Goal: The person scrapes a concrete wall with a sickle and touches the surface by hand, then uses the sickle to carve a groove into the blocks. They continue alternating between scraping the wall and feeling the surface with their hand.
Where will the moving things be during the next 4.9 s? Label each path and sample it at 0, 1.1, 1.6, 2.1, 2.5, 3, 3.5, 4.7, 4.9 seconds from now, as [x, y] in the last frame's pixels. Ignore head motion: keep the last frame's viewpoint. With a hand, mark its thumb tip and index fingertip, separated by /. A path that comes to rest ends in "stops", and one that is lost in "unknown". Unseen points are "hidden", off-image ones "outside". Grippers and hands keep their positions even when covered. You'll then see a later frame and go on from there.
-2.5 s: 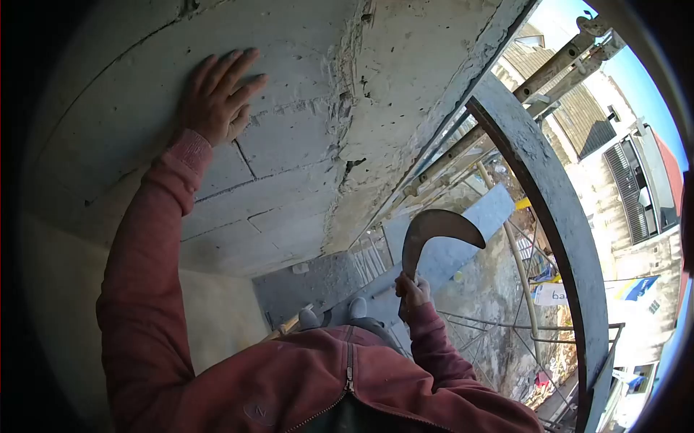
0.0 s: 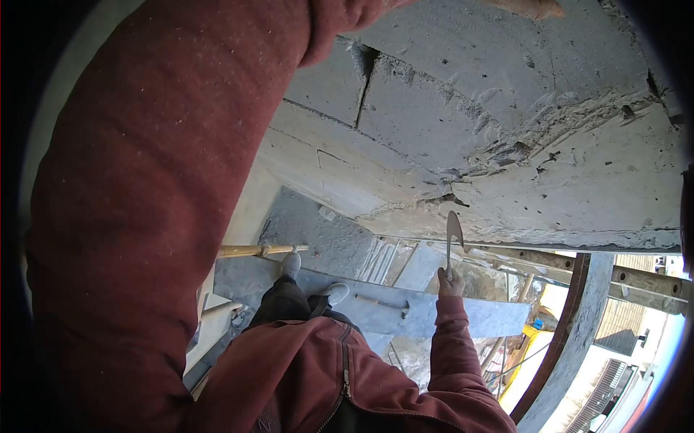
curved metal sickle: hidden [465, 222] [456, 221] [447, 219] [446, 220] [452, 235] [469, 235] [434, 222] [405, 230]

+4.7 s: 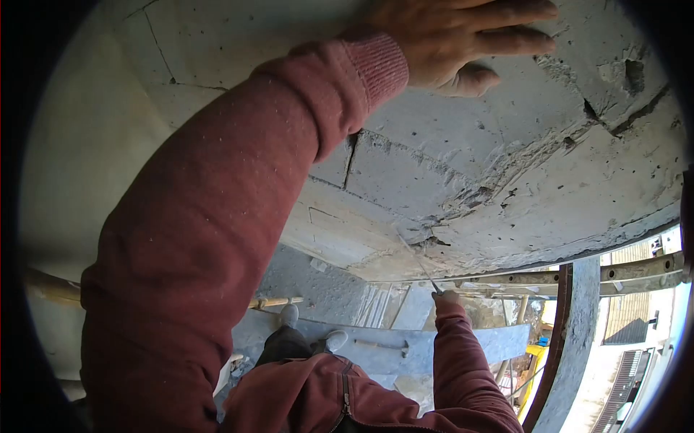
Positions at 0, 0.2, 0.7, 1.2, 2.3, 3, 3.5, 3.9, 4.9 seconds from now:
curved metal sickle: [421, 263] [395, 274] [424, 259] hidden [383, 296] [422, 271] [410, 272] [402, 277] [419, 260]
left hand: [498, 80]/[551, 46] [452, 140]/[497, 121] [426, 165]/[466, 170] [574, 120]/[637, 101] [430, 184]/[472, 165] [432, 183]/[468, 163] unknown
right hand: [433, 292]/[440, 295] [427, 300]/[434, 300] [448, 300]/[451, 300] [399, 368]/[399, 371] [427, 316]/[438, 317] [451, 301]/[456, 301] [447, 302]/[452, 301] [444, 299]/[446, 297] [439, 299]/[444, 302]

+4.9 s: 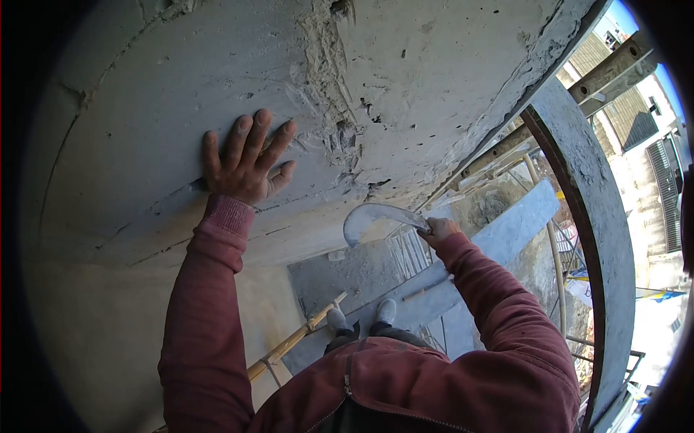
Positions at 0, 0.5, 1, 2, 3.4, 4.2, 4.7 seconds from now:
curved metal sickle: [376, 211] [383, 237] [377, 202] [504, 109] outside outside [450, 50]
right hand: [420, 232]/[428, 230] [414, 239]/[421, 233] [423, 226]/[428, 226] [437, 186]/[430, 168] [407, 132]/[410, 142] [397, 114]/[404, 118] [422, 166]/[415, 168]

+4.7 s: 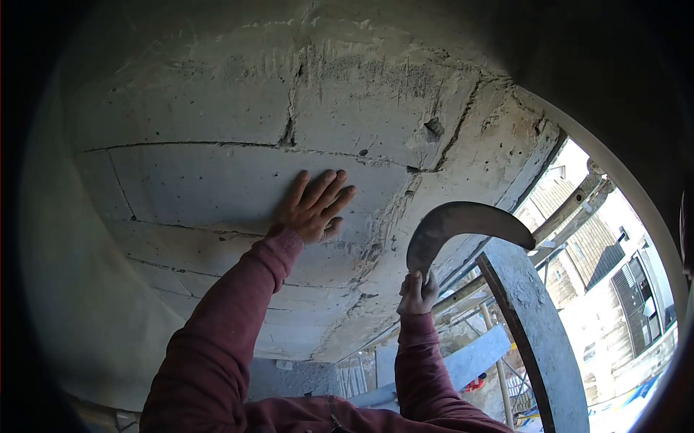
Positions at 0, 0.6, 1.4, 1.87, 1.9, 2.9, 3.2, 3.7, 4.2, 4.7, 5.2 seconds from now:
curved metal sickle: [442, 221] [455, 283] [453, 278] [432, 262] [401, 238] [401, 259] [387, 255] [388, 257] [428, 268] [363, 343] [385, 376]
left hand: [339, 221]/[353, 189] [339, 219]/[352, 187] [339, 220]/[353, 189] [341, 219]/[353, 189] [341, 219]/[353, 189] [341, 218]/[354, 189] [340, 219]/[354, 190] [342, 217]/[352, 189] [343, 219]/[351, 190] [341, 220]/[354, 190] [488, 167]/[505, 128]
right hand: [418, 270]/[412, 274] [415, 280]/[408, 284] [420, 281]/[411, 288] [396, 273]/[397, 281] [390, 272]/[393, 280] [390, 296]/[394, 297] [383, 296]/[391, 297] [383, 299]/[390, 294] [403, 286]/[404, 285] [363, 394]/[370, 394] [377, 415]/[382, 415]

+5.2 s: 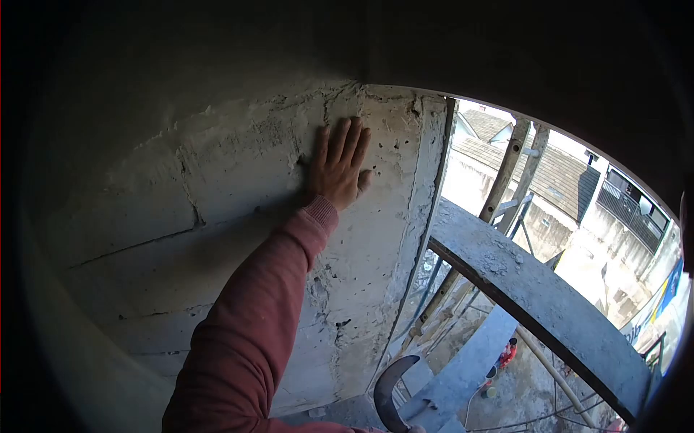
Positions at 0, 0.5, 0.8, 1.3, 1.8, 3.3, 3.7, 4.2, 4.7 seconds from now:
curved metal sickle: [384, 390] [379, 388] [369, 358] [407, 94] [386, 69] [361, 92] [363, 72] [403, 57] [369, 76]
left hand: [371, 172]/[369, 130] [362, 177]/[369, 129] [335, 273]/[350, 242] [295, 358]/[282, 326] outside/[239, 427] outside/[233, 417] outside/[235, 412] [152, 251]/[126, 195] [226, 157]/[217, 102]
right hand: [390, 428]/[397, 426] [390, 431]/[397, 430] [386, 408]/[394, 409] [393, 190]/[403, 176] [382, 160]/[393, 153] [369, 177]/[379, 173] [371, 161]/[382, 160] [372, 155]/[382, 155] [380, 168]/[389, 169]

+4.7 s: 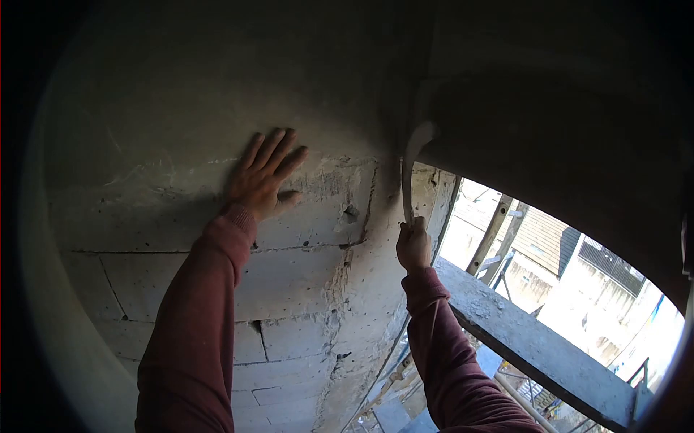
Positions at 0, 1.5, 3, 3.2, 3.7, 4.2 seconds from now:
curved metal sickle: [411, 154] [410, 154] [405, 156] [414, 209] [402, 428] [412, 428]
left hand: [302, 196]/[306, 150] [297, 192]/[303, 151] [295, 194]/[302, 154] [294, 193]/[305, 153] [401, 207]/[405, 165] [415, 207]/[420, 172]
right hand: [410, 223]/[416, 225] [400, 227]/[406, 231] [388, 222]/[395, 226] [396, 278]/[401, 282] outside outside

